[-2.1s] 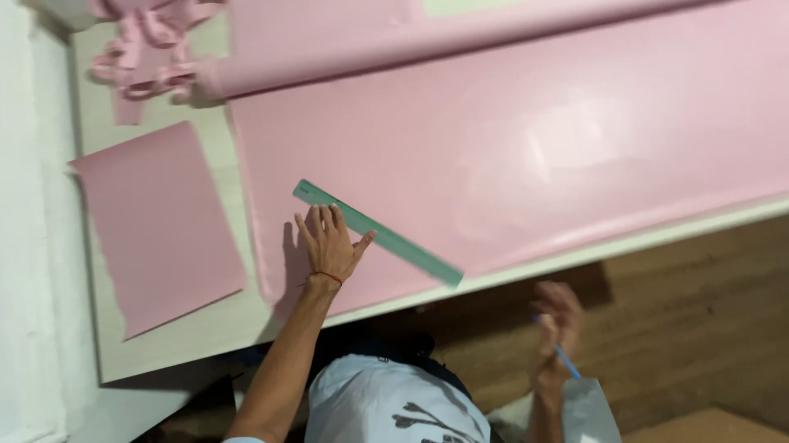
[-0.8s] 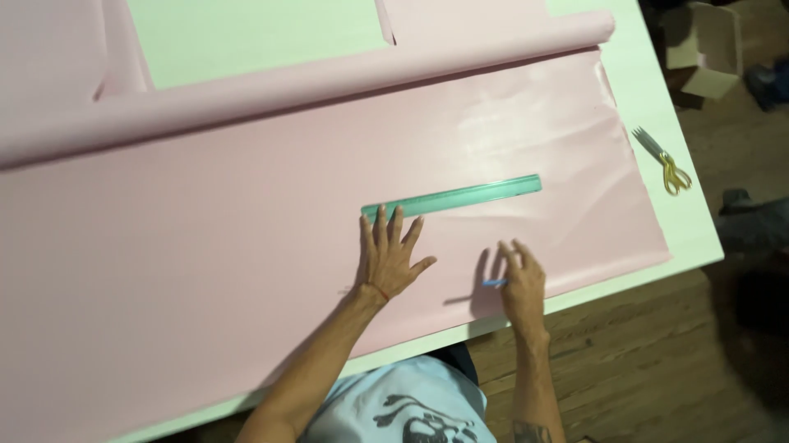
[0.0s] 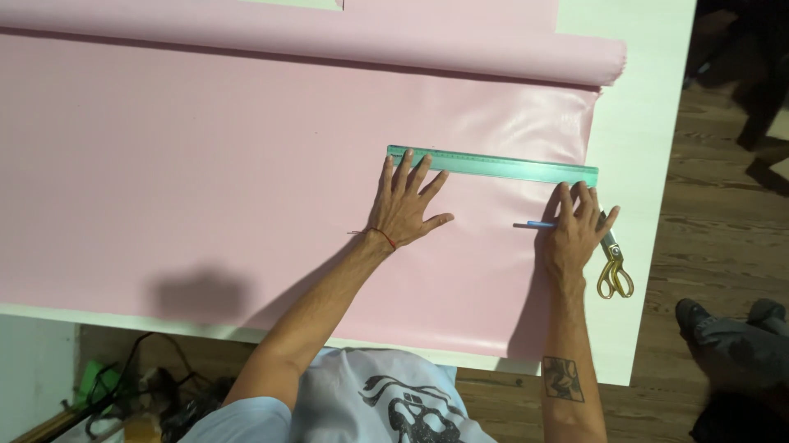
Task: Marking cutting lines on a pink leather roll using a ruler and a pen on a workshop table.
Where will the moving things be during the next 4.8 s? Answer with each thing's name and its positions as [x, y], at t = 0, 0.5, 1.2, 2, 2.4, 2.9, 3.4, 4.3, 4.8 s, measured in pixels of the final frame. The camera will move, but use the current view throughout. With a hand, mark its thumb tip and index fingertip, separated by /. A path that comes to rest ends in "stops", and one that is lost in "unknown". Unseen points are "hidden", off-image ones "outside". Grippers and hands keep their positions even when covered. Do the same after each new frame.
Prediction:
green transparent ruler: [493, 166] [497, 163] [504, 156] [501, 153] [502, 155] [502, 155] [503, 154] [462, 176] [352, 164]
blue pen: [544, 225] [547, 223] [551, 218] [551, 216] [552, 216] [506, 150] [470, 125] [626, 194] [417, 183]
left hand: [451, 218]/[444, 170] [454, 217]/[446, 166] [457, 210]/[449, 158] [457, 209]/[448, 157] [457, 209]/[448, 158] [456, 208]/[448, 156] [457, 209]/[447, 159] [418, 226]/[408, 179] [302, 207]/[294, 163]
right hand: [560, 209]/[562, 184] [566, 218]/[569, 180] [572, 206]/[575, 173] [575, 206]/[574, 170] [574, 200]/[575, 171] [487, 140]/[491, 137] [450, 130]/[458, 128] [611, 209]/[588, 218] [428, 197]/[429, 177]

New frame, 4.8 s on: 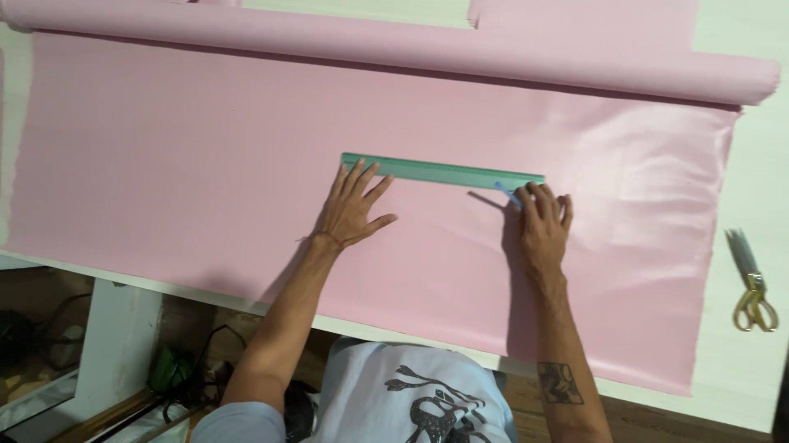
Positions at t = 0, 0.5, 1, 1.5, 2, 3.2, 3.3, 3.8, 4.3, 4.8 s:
green transparent ruler: [444, 174] [474, 163] [476, 163] [477, 160] [479, 162] [477, 167] [476, 169] [409, 153] [417, 165] [418, 156]
blue pen: [507, 192] [545, 189] [549, 191] [550, 188] [507, 148] [675, 243] [665, 257] [693, 279] [617, 261] [488, 211]
left hand: [395, 214]/[388, 173] [432, 210]/[422, 166] [435, 215]/[425, 166] [435, 213]/[423, 164] [435, 213]/[427, 164] [432, 206]/[424, 167] [431, 204]/[423, 167] [377, 190]/[364, 165] [380, 202]/[371, 169] [375, 197]/[368, 160]
right hand: [518, 206]/[520, 186] [546, 202]/[557, 182] [552, 203]/[565, 182] [554, 198]/[566, 177] [487, 144]/[486, 145] [656, 229]/[642, 233] [653, 247]/[633, 252] [688, 280]/[657, 289] [616, 261]/[589, 274] [502, 215]/[503, 195]

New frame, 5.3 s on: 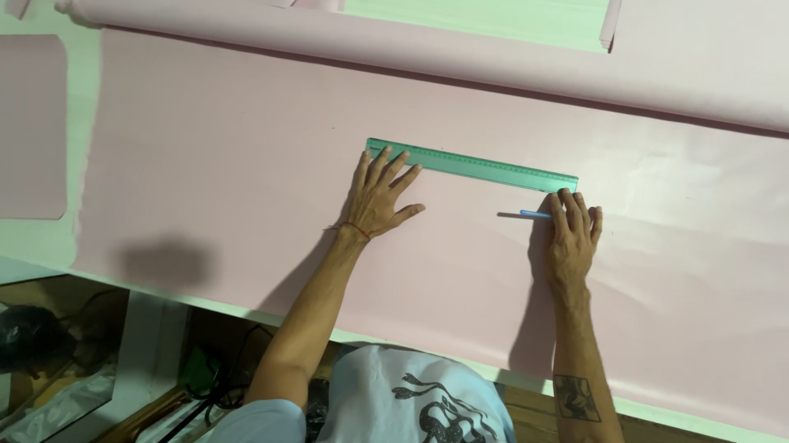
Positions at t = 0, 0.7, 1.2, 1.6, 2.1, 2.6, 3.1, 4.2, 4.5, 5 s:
green transparent ruler: [472, 167] [471, 161] [473, 160] [474, 160] [470, 158] [467, 153] [465, 167] [469, 153] stops
blue pen: [538, 214] [540, 210] [540, 213] [540, 213] [488, 134] [478, 133] [640, 187] [560, 185] stops
right hand: [556, 216]/[554, 195] [561, 210]/[559, 187] [562, 212]/[560, 188] [560, 211]/[559, 189] [470, 137]/[473, 135] [468, 139]/[473, 134] [614, 180]/[610, 182] [568, 185]/[564, 182] stops

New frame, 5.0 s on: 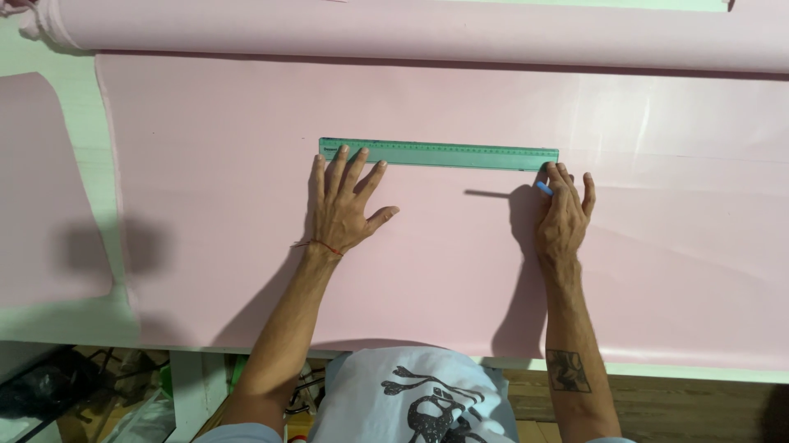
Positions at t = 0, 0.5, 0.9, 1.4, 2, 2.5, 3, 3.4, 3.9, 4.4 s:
green transparent ruler: [439, 155] [439, 153] [439, 153] [443, 155] [425, 154] [411, 158] [379, 178] [401, 163] [396, 157] [396, 156]
blue pen: [545, 188] [547, 189] [551, 190] [477, 139] [467, 135] [651, 202] [464, 208] [485, 197] [481, 194] [482, 191]
left hand: [398, 211]/[382, 165] [398, 211]/[382, 166] [398, 210]/[382, 165] [400, 209]/[385, 164] [384, 208]/[368, 164] [369, 214]/[353, 170] [339, 232]/[322, 188] [360, 217]/[342, 170] stops
right hand: [552, 186]/[545, 183] [553, 185]/[547, 182] [555, 182]/[552, 180] [454, 143]/[456, 138] [447, 140]/[450, 135] [626, 184]/[626, 185] [490, 211]/[479, 193] [507, 201]/[499, 180] [503, 197]/[498, 174] [503, 195]/[499, 172]

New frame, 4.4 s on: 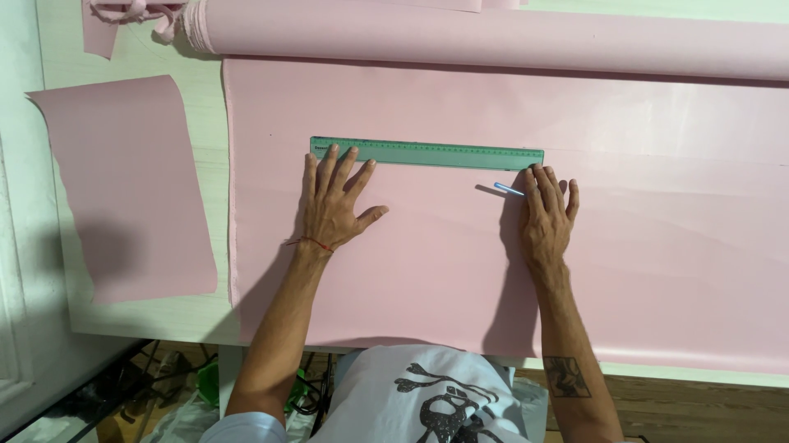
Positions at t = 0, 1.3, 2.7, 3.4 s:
green transparent ruler: [427, 154] [427, 158] [402, 172] [395, 166]
blue pen: [510, 190] [484, 140] [494, 205] [489, 208]
left hand: [388, 210]/[371, 162] [387, 208]/[371, 164] [364, 223]/[345, 179] [364, 219]/[339, 172]
right hand: [532, 194]/[529, 170] [463, 141]/[466, 138] [515, 203]/[508, 185] [512, 205]/[502, 183]

